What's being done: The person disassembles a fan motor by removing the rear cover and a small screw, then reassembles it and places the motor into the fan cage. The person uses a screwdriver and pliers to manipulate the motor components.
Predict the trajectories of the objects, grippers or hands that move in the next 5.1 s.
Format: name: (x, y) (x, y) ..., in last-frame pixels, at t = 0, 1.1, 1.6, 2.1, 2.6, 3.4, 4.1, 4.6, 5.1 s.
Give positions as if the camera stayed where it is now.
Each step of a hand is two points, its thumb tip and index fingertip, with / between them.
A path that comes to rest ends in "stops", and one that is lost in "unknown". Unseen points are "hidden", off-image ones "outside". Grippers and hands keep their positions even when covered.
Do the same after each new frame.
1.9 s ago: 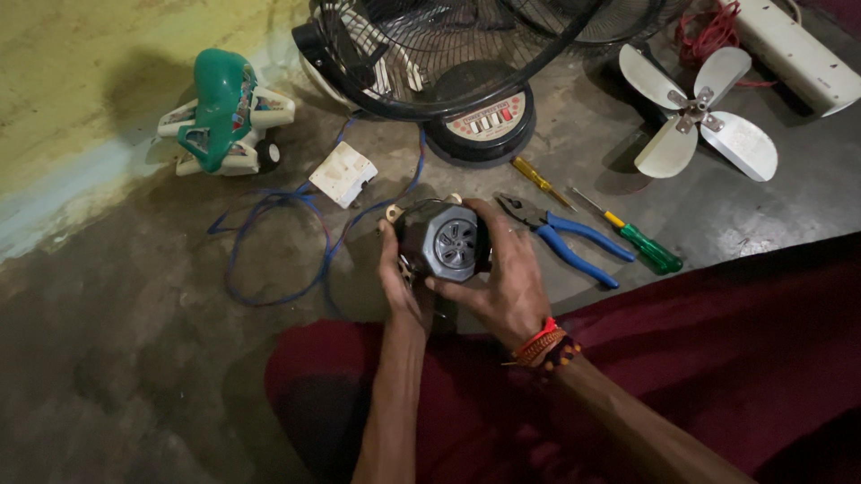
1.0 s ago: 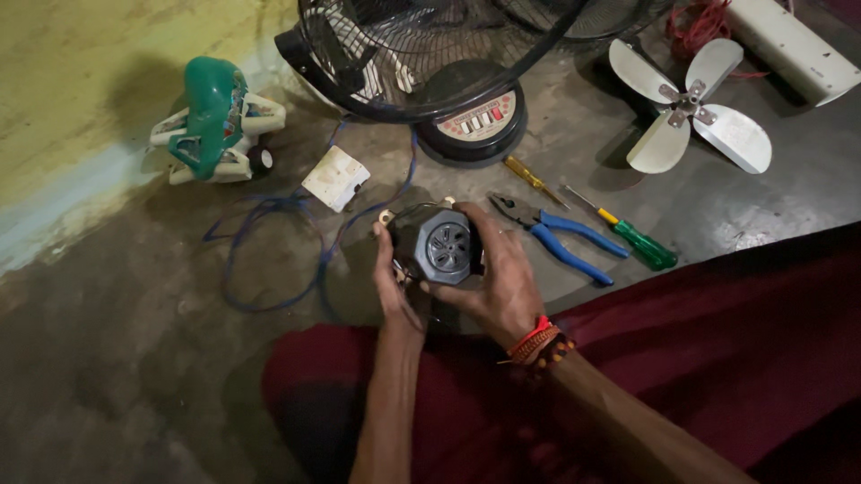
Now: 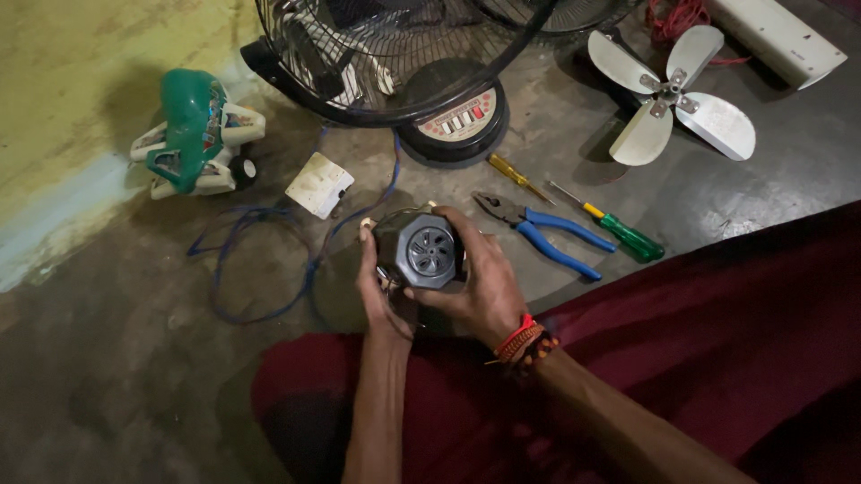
fan motor body: (390, 251) (390, 250) (393, 251) (386, 245) (410, 246) (389, 220) (392, 235) stops
black octagonal motor rear cover: (426, 250) (426, 251) (430, 254) (426, 253) (448, 261) (428, 208) (432, 228) stops
small metal screw: hidden hidden hidden hidden (347, 228) (387, 223) (432, 217) (425, 227) (425, 227)
left hand: (362, 235)/(394, 218) (359, 235)/(400, 220) (358, 232)/(406, 219) (347, 234)/(399, 215) (356, 231)/(387, 221) (345, 223)/(369, 210) (346, 215)/(378, 204) (351, 225)/(385, 208) (352, 227)/(384, 215)
right hand: (412, 297)/(441, 207) (412, 298)/(444, 209) (412, 301)/(446, 210) (402, 311)/(453, 196) (337, 201)/(330, 189) (316, 192)/(317, 190) (429, 227)/(428, 213) (422, 246)/(427, 212) (424, 238)/(426, 203)

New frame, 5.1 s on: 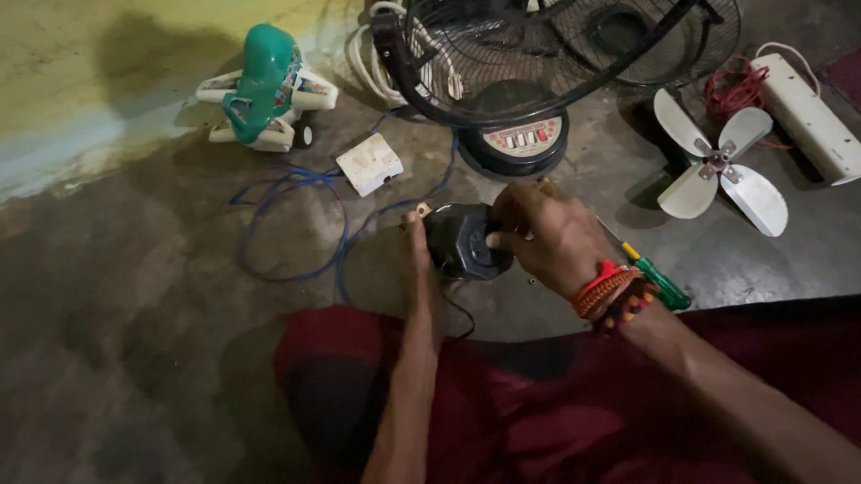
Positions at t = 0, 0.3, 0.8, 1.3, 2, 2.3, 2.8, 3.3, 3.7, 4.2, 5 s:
fan motor body: (437, 238) (432, 238) (432, 237) (434, 242) (437, 240) (439, 241) (436, 241) (438, 239) (434, 240) (464, 237) (419, 232)
black octagonal motor rear cover: (475, 242) (468, 242) (467, 239) (466, 244) (472, 245) (474, 252) (475, 251) (479, 250) (477, 253) (510, 264) (468, 245)
left hand: (408, 220)/(434, 217) (401, 219)/(432, 215) (401, 222)/(448, 219) (408, 225)/(437, 221) (411, 220)/(442, 223) (419, 221)/(436, 214) (427, 213)/(434, 211) (427, 220)/(433, 213) (427, 220)/(412, 218) (505, 248)/(461, 209) (434, 225)/(402, 210)
right hand: (493, 240)/(503, 208) (486, 240)/(498, 221) (489, 242)/(491, 226) (489, 250)/(494, 231) (494, 253)/(492, 237) (500, 265)/(506, 249) (503, 275)/(509, 245) (508, 267)/(508, 250) (510, 267)/(516, 252) (525, 276)/(506, 269) (541, 264)/(538, 251)

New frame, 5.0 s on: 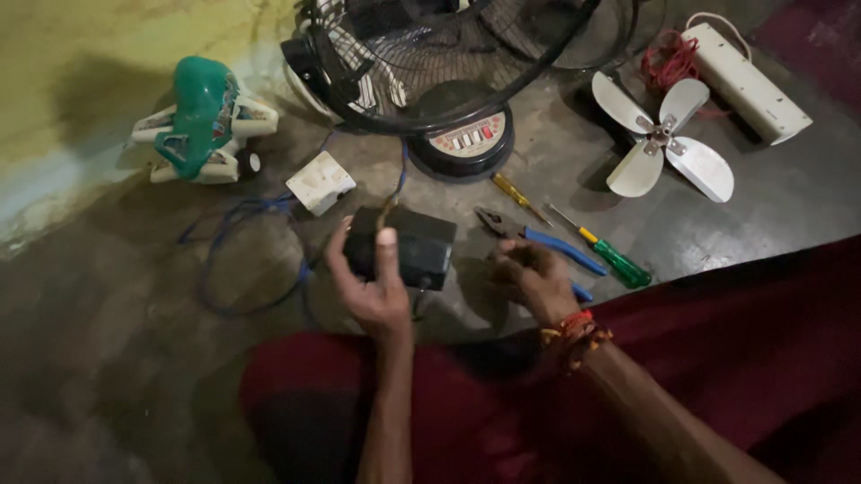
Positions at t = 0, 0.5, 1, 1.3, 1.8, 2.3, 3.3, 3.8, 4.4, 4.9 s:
fan motor body: (371, 245) (344, 257) (316, 263) (339, 256) (385, 246) (385, 249) (397, 247) (381, 254) (398, 253) (406, 255)
black octagonal motor rear cover: (422, 251) (381, 244) (348, 251) (371, 240) (422, 244) (431, 243) (464, 259) (434, 253) (440, 250) (448, 251)
left hand: (384, 237)/(352, 225) (309, 254)/(317, 253) (270, 260)/(302, 235) (293, 245)/(310, 235) (351, 230)/(375, 218) (355, 225)/(388, 218) (354, 231)/(383, 233) (353, 234)/(388, 223) (371, 237)/(405, 232) (387, 242)/(416, 235)
right hand: (505, 257)/(502, 244) (483, 248)/(485, 213) (404, 347)/(391, 338) (418, 291)/(411, 276) (455, 242)/(469, 197) (433, 294)/(442, 195) (468, 315)/(502, 222) (427, 302)/(449, 203) (433, 291)/(454, 212) (434, 290)/(458, 212)

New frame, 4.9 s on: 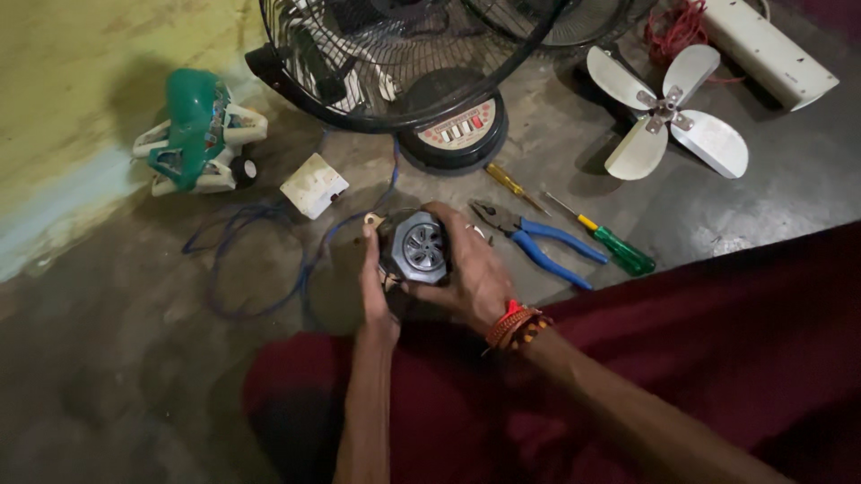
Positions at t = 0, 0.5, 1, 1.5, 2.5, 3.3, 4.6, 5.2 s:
left hand: (367, 239)/(400, 229) (367, 235)/(402, 224) (368, 231)/(398, 228) (374, 236)/(384, 228) (418, 264)/(383, 224) (420, 255)/(377, 227) (429, 251)/(402, 208) (427, 247)/(402, 207)
right hand: (410, 288)/(429, 207) (412, 290)/(432, 209) (413, 290)/(444, 207) (417, 299)/(430, 215) (430, 252)/(409, 210) (432, 245)/(409, 205) (469, 213)/(462, 200) (474, 226)/(474, 214)

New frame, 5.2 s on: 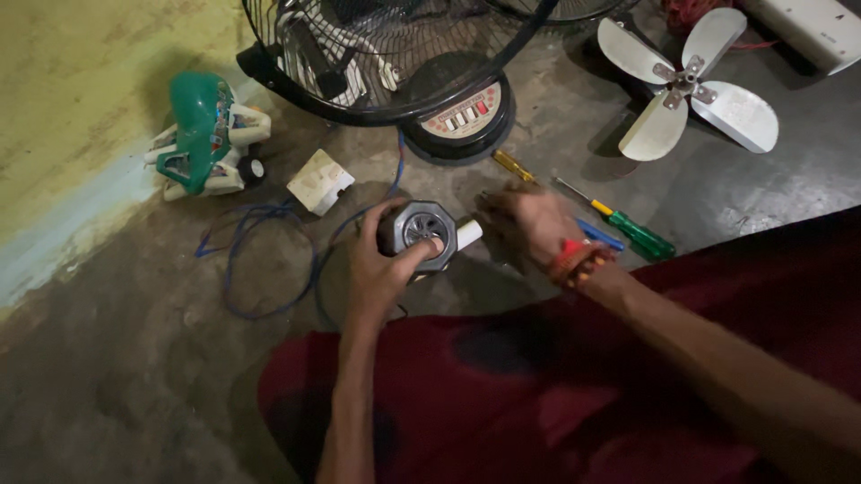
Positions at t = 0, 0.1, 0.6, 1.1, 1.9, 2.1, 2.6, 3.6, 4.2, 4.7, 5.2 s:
yellow-handled screwdriver: (517, 168) (517, 168) (517, 168) (517, 168) (517, 168) (517, 168) (517, 168) (471, 221) (464, 251) (456, 264) (456, 263)
small metal screw: hidden hidden (437, 220) hidden hidden hidden hidden (423, 236) stops
right hand: (484, 218)/(484, 205) (491, 224)/(471, 215) (449, 225)/(449, 213) (434, 234)/(432, 216) (456, 214)/(464, 206) (524, 195)/(522, 179) (566, 191)/(577, 170) (469, 230)/(489, 194) (467, 254)/(485, 227) (466, 267)/(474, 246) (468, 272)/(476, 254)

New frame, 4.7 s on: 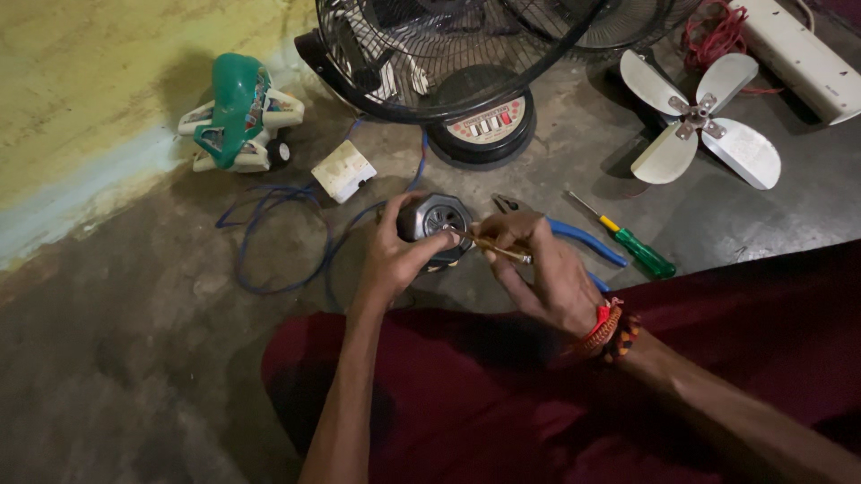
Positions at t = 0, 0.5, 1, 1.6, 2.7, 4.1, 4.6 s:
yellow-handled screwdriver: (494, 247) (493, 247) (466, 235) (451, 229) (447, 217) hidden (448, 218)
right hand: (494, 257)/(505, 236) (494, 262)/(505, 245) (495, 265)/(489, 244) (448, 235)/(460, 200) (459, 224)/(471, 199) (490, 220)/(500, 213) (478, 226)/(480, 211)

